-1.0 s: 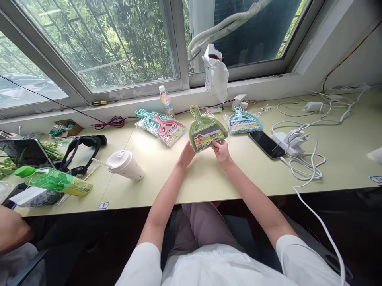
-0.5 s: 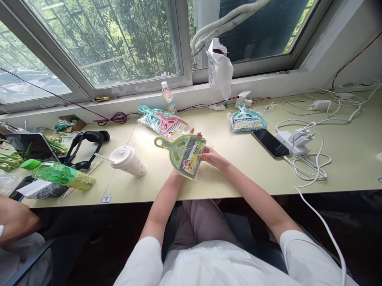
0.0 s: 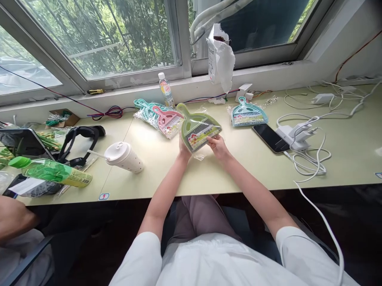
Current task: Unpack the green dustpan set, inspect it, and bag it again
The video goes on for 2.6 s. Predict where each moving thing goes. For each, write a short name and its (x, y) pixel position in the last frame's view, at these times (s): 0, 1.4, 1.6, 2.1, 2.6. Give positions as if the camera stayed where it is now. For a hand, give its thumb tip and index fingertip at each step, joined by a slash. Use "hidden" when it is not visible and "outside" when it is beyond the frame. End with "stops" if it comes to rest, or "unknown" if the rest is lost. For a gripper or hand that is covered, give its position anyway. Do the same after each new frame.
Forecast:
right hand: (206, 137)/(207, 133) (214, 131)/(214, 132) (215, 131)/(215, 132) (215, 136)/(215, 129) (212, 134)/(215, 126)

